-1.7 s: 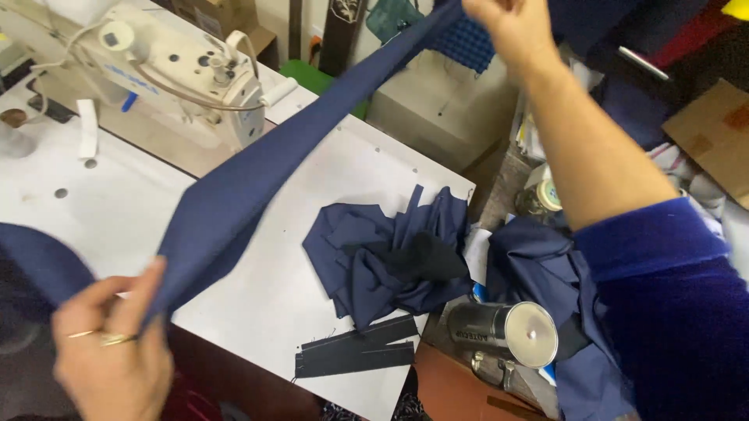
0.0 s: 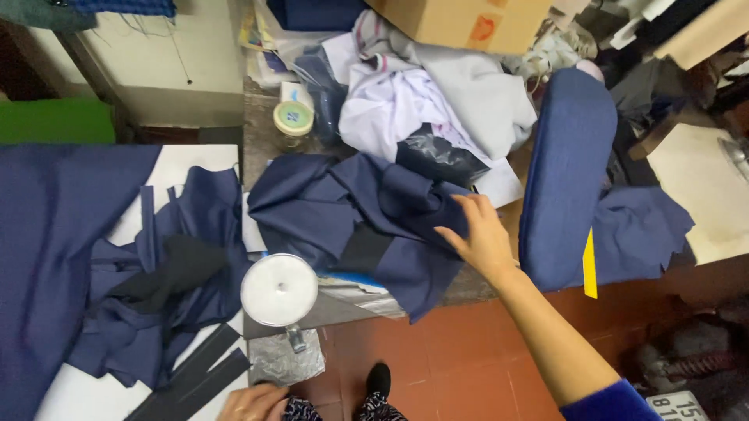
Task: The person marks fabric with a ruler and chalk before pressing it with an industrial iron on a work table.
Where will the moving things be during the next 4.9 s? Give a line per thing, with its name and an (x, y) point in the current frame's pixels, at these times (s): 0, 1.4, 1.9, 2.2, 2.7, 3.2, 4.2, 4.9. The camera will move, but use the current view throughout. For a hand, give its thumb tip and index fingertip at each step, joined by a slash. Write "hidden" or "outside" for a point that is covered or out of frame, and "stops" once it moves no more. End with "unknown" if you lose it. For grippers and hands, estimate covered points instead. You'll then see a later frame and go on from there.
navy fabric panel with dart: (404, 228) hidden outside (711, 178) (638, 159) (544, 221) (666, 198) (650, 231)
left hand: (285, 400)/(287, 388) (628, 282)/(626, 228) outside outside (728, 154)/(739, 140) (588, 221)/(583, 231) (742, 200)/(739, 181) (730, 183)/(721, 175)

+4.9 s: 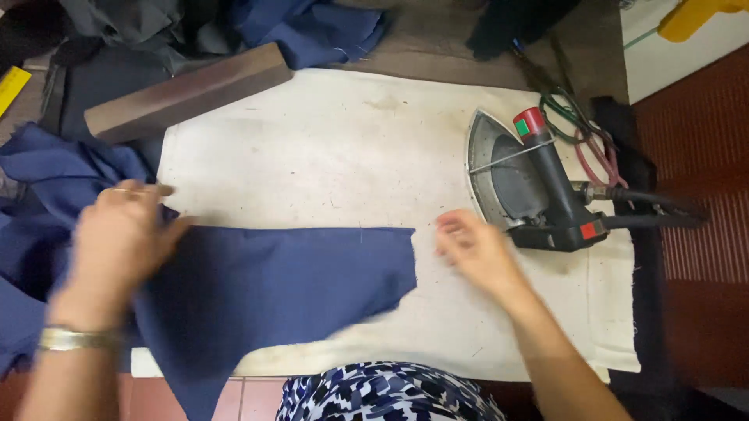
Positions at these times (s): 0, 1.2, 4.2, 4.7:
navy fabric panel with dart: (193, 281) (203, 267) (116, 196) (116, 196)
industrial steam iron: (532, 187) (510, 207) hidden hidden
left hand: (197, 222)/(182, 201) (210, 258)/(196, 259) unknown
right hand: (445, 235)/(443, 223) (498, 172)/(521, 205) outside (305, 2)/outside

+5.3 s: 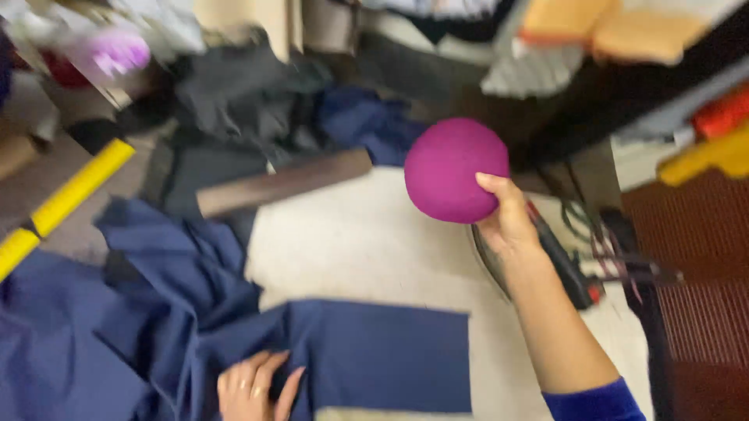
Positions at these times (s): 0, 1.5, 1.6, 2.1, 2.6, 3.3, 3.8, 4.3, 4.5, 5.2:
navy fabric panel with dart: (263, 333) (263, 342) (259, 343) (276, 353) (384, 240) (339, 319) (331, 318) (331, 315) (328, 317) (323, 319)
round magenta pressing pad: (456, 170) (501, 318) stops
left hand: (305, 368)/(292, 355) (402, 292)/(401, 295) (409, 285)/(406, 291) (421, 316)/(420, 278) (277, 261)/(317, 268) (336, 420)/(359, 409) (328, 419)/(352, 409) outside/(351, 404) outside/(342, 408) (280, 352)/(241, 342)
right hand: (481, 180)/(477, 155) (494, 318)/(510, 268) (474, 340)/(497, 267) (468, 298)/(456, 296) (620, 314)/(588, 288) (504, 389)/(492, 386) (484, 397)/(487, 399) (485, 396)/(491, 401) (487, 398)/(496, 410) (476, 353)/(475, 341)

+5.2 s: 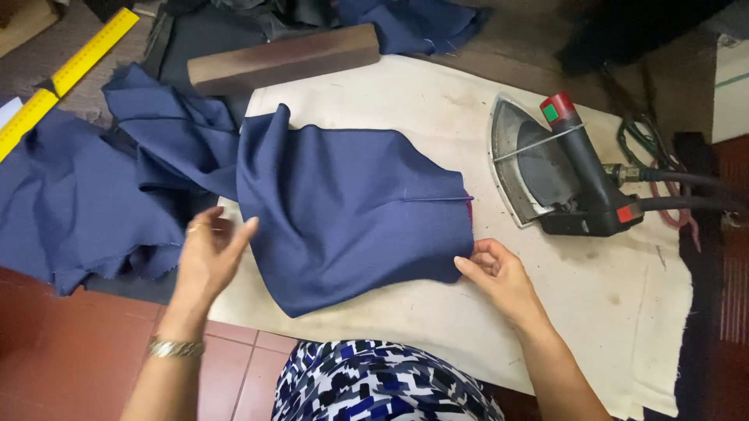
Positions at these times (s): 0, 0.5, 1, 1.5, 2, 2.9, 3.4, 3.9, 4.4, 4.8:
navy fabric panel with dart: (310, 210) (306, 211) (308, 207) (307, 196) (300, 195) stops
industrial steam iron: (558, 170) (558, 170) (558, 170) (558, 170) (562, 165) (542, 208) (539, 235) (497, 229) (514, 240) (490, 230)
left hand: (254, 225)/(223, 212) (248, 221)/(229, 217) (286, 188)/(270, 161) (453, 231)/(446, 180) (461, 232)/(449, 184) (461, 243)/(420, 147) (422, 235)/(412, 182) (400, 228)/(386, 166) (390, 212)/(391, 186) (381, 221)/(372, 155)
right hand: (461, 263)/(465, 254) (454, 277)/(453, 276) (440, 273)/(471, 284) (506, 246)/(505, 247) (548, 125)/(552, 148) (544, 187)/(581, 210) (537, 216)/(561, 241) (483, 220)/(509, 238) (502, 226)/(527, 252) (476, 223)/(504, 230)

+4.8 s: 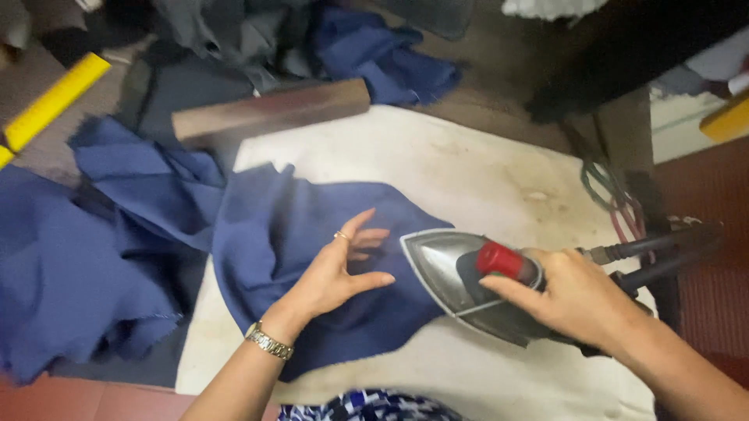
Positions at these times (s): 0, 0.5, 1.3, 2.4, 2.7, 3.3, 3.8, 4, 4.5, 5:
navy fabric panel with dart: (287, 251) (287, 251) (287, 251) (287, 251) (304, 244) (300, 250) (301, 248) (311, 256) (318, 253) (318, 256)
industrial steam iron: (497, 287) (418, 260) (550, 324) (551, 198) stops
wooden clapper block: (270, 111) (274, 107) (368, 259) (320, 117) stops
left hand: (390, 280)/(374, 213) (280, 131)/(276, 90) (379, 284)/(386, 225) (328, 138)/(337, 99) (409, 218)/(396, 216) (399, 338)/(402, 338) (404, 331)/(404, 337) (434, 362)/(432, 365) (439, 361)/(437, 354) (439, 371)/(435, 368)
right hand: (487, 283)/(509, 285) (362, 279)/(410, 259) (547, 300)/(582, 322) (513, 228)/(515, 226) (459, 218)/(455, 227) (446, 222)/(452, 229) (444, 222)/(453, 228) (455, 222)/(465, 228) (453, 224)/(459, 238) (457, 230)/(470, 235)

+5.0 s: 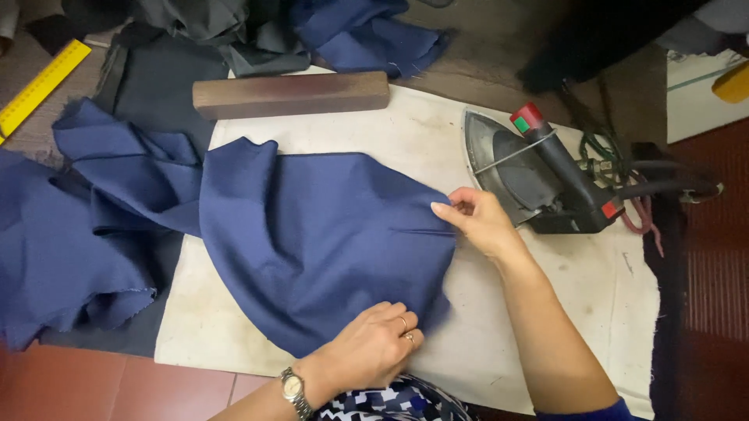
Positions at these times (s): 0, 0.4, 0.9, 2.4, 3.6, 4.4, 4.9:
industrial steam iron: (536, 173) (536, 173) (536, 173) (477, 255) (540, 304) (472, 255) (392, 234)
left hand: (407, 350)/(402, 347) (409, 346)/(409, 347) (411, 252)/(407, 223) (397, 279)/(348, 203) (348, 266)/(342, 238) (378, 281)/(344, 229) (250, 100)/(232, 72)
right hand: (433, 207)/(447, 212) (445, 210)/(453, 212) (514, 189)/(534, 151) (462, 239)/(503, 265) (537, 268)/(582, 302) (460, 231)/(493, 261) (336, 227)/(401, 224)

